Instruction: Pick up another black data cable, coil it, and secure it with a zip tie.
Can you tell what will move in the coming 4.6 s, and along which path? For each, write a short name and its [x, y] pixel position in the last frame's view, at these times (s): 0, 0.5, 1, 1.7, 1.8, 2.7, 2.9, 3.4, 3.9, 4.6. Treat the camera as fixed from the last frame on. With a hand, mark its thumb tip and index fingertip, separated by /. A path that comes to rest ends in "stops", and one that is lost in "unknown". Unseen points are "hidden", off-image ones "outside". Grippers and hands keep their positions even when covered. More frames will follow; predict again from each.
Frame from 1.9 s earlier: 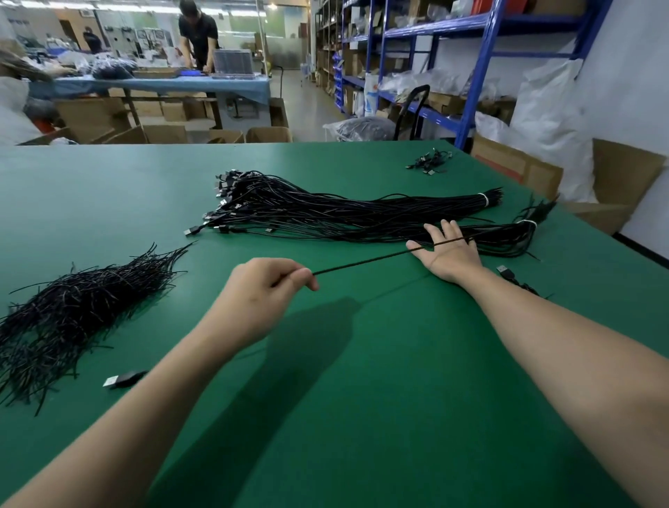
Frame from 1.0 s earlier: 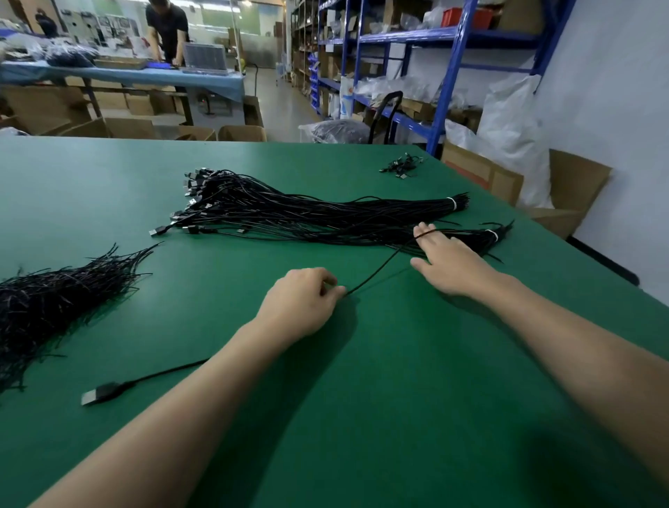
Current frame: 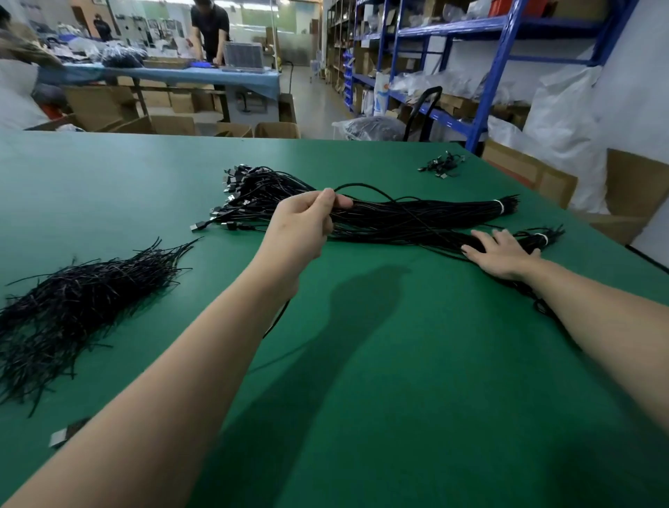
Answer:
black USB data cable: [341, 188] [334, 181] [330, 203] [323, 334] [325, 337] [356, 292] [354, 347] [381, 301] [337, 326] [384, 307]
left hand: [326, 192]/[348, 208] [337, 102]/[367, 93] [271, 113]/[293, 123] [295, 325]/[335, 307] [307, 322]/[332, 305] [344, 333]/[333, 335] [343, 328]/[333, 323] [359, 335]/[351, 367] [334, 314]/[314, 309] [374, 350]/[366, 350]
right hand: [462, 247]/[475, 235] [280, 307]/[267, 302] [322, 316]/[332, 363] [309, 352]/[327, 399] [308, 363]/[328, 411] [344, 291]/[328, 321] [349, 291]/[319, 374] [371, 235]/[335, 246] [333, 288]/[328, 361] [374, 252]/[361, 291]

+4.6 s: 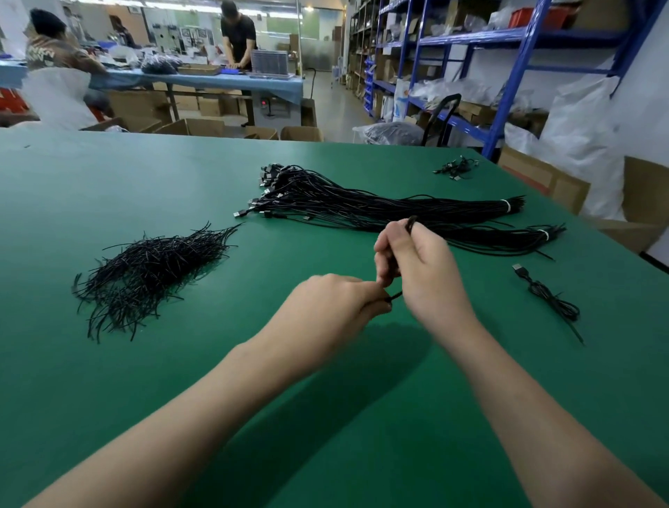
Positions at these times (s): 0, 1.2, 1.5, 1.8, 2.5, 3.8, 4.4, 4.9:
black USB data cable: [397, 267] [397, 352] [382, 349] [368, 343] [338, 285] [396, 292] [344, 296] [334, 315]
left hand: [389, 298]/[382, 303] [363, 318]/[359, 315] [358, 331]/[351, 330] [351, 318]/[348, 322] [328, 282]/[321, 284] [369, 322]/[362, 319] [352, 293]/[356, 304] [336, 284]/[342, 294]
right hand: [391, 225]/[380, 254] [355, 318]/[364, 356] [356, 319]/[367, 353] [346, 316]/[353, 342] [362, 282]/[325, 307] [385, 277]/[376, 305] [342, 301]/[338, 310] [329, 305]/[317, 316]

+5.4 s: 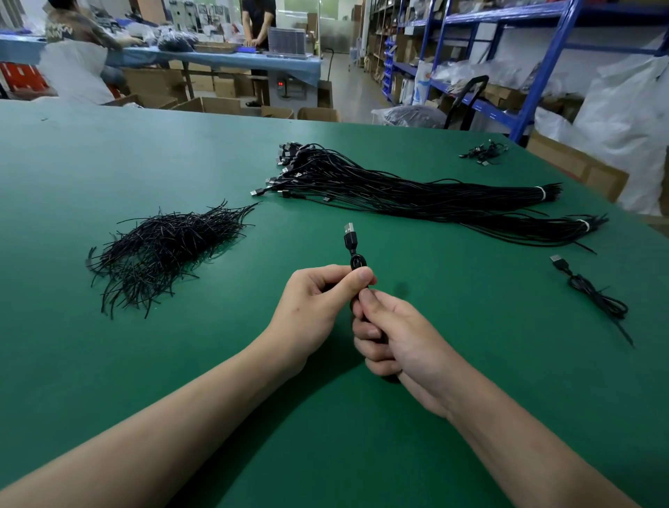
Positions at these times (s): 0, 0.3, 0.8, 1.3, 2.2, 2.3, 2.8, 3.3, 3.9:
black USB data cable: [359, 288] [361, 288] [389, 280] [388, 279] [377, 284] [376, 287] [411, 281] [402, 274] [389, 274]
black twist tie: hidden hidden hidden hidden [354, 293] [354, 291] hidden hidden [364, 278]
left hand: [368, 270]/[374, 289] [367, 268]/[371, 285] [223, 247]/[229, 248] [193, 258]/[199, 260] [343, 264]/[351, 268] [341, 262]/[349, 265] [385, 311]/[387, 315] [378, 312]/[374, 308] [360, 298]/[362, 286]
right hand: [359, 287]/[362, 315] [364, 286]/[361, 315] [387, 282]/[381, 306] [385, 284]/[377, 307] [372, 284]/[363, 310] [369, 287]/[361, 313] [405, 272]/[392, 289] [399, 274]/[378, 299] [386, 277]/[387, 307]

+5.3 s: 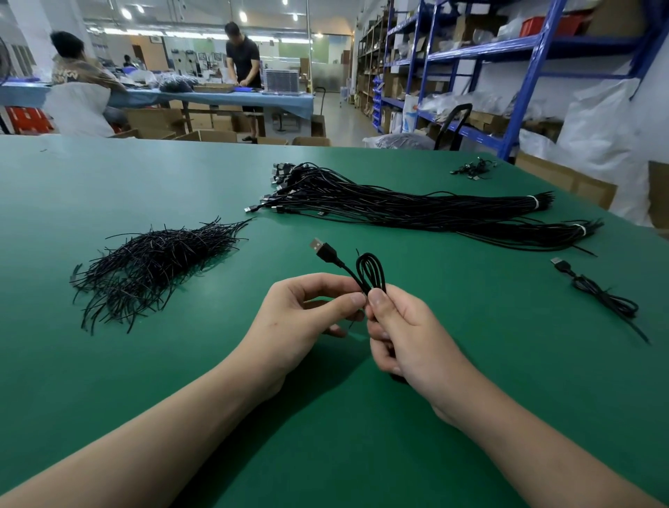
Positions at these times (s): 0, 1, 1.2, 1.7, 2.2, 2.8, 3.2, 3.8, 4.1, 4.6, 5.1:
black USB data cable: [373, 287] [375, 284] [373, 283] [371, 288] [363, 290] [367, 292] [352, 283] [359, 301] [360, 296] [363, 299] [361, 304]
black twist tie: [356, 316] [364, 307] [370, 308] [377, 308] [378, 293] [384, 297] [371, 279] [371, 285] [376, 282] [380, 286] [376, 296]
left hand: [361, 300]/[363, 294] [359, 299]/[364, 287] [359, 295]/[360, 286] [360, 293]/[365, 288] [362, 298]/[363, 306] [367, 302]/[371, 300] [356, 287]/[362, 292] [358, 291]/[363, 307] [360, 289]/[374, 286] [363, 292]/[384, 284] [363, 292]/[389, 292]
right hand: [372, 290]/[371, 322] [373, 288]/[374, 319] [372, 287]/[371, 322] [368, 296]/[361, 322] [358, 309]/[344, 309] [351, 312]/[346, 335] [355, 305]/[337, 310] [371, 289]/[371, 293] [371, 291]/[370, 304] [374, 302]/[372, 307] [371, 308]/[364, 309]

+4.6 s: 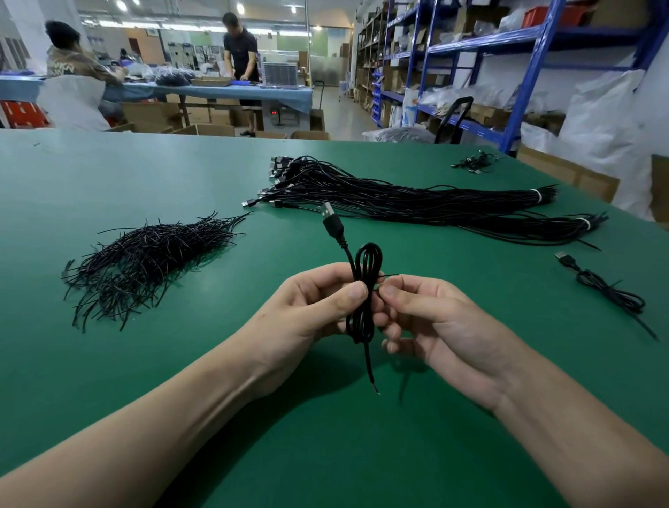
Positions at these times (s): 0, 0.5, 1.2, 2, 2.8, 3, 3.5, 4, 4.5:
black USB data cable: [364, 294] [362, 300] [351, 293] [342, 286] [348, 288] [349, 289] [352, 287] [358, 289] [358, 292]
black twist tie: [382, 281] [378, 291] [371, 287] [359, 287] [365, 286] [367, 284] [371, 287] [371, 298] [371, 292]
left hand: [364, 287]/[385, 279] [364, 288]/[391, 287] [359, 287]/[374, 291] [343, 278]/[354, 284] [352, 279]/[363, 280] [355, 279]/[364, 278] [358, 278]/[369, 258] [359, 289]/[372, 270] [359, 287]/[373, 260]
right hand: [375, 298]/[374, 303] [373, 304]/[365, 305] [379, 271]/[382, 290] [378, 278]/[366, 292] [370, 293]/[373, 302] [371, 289]/[377, 298] [370, 295]/[371, 299] [372, 294]/[375, 320] [372, 288]/[376, 307]

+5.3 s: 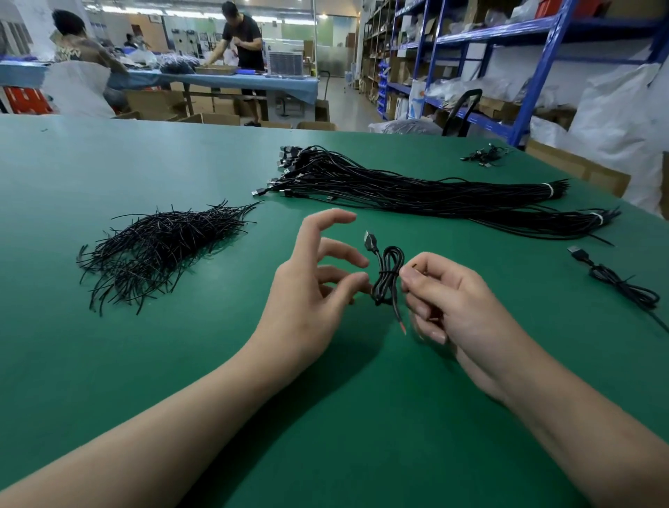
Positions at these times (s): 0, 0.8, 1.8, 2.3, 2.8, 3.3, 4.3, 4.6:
black USB data cable: [389, 275] [379, 279] [379, 289] [396, 273] [377, 273] [388, 276] [380, 284] [384, 285]
left hand: [361, 275]/[359, 226] [374, 268]/[370, 257] [383, 273]/[384, 300] [385, 287]/[379, 244] [389, 272]/[375, 293] [367, 274]/[384, 246] [384, 272]/[378, 296] [380, 269]/[390, 290]
right hand: [401, 271]/[408, 294] [390, 275]/[403, 294] [390, 280]/[403, 299] [404, 266]/[408, 287] [390, 276]/[403, 296] [398, 274]/[411, 294] [389, 275]/[401, 291] [378, 280]/[397, 290]

